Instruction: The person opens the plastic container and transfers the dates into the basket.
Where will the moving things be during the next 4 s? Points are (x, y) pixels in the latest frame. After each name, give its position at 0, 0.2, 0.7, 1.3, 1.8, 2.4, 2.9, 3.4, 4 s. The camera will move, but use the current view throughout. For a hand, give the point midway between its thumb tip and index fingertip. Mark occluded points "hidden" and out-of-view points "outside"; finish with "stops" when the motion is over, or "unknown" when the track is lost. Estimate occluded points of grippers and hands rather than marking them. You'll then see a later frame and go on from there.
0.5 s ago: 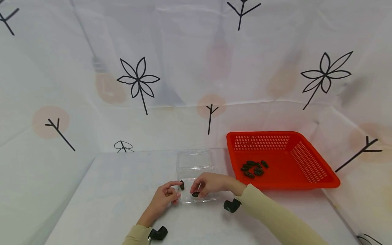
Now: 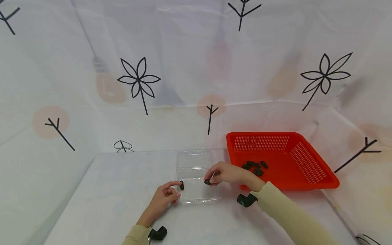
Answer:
dark brown date: (208, 182) (215, 176) (241, 161) (268, 157) (271, 159) (268, 175) stops
right hand: (213, 181) (220, 175) (248, 162) (273, 158) (278, 159) (274, 156) (252, 157) (227, 164) (201, 175)

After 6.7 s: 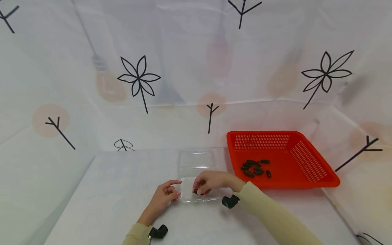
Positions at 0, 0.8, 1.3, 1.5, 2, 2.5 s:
dark brown date: (197, 192) (215, 178) (233, 166) (240, 161) (262, 152) (271, 156)
right hand: (201, 194) (219, 179) (237, 167) (244, 163) (265, 151) (276, 154)

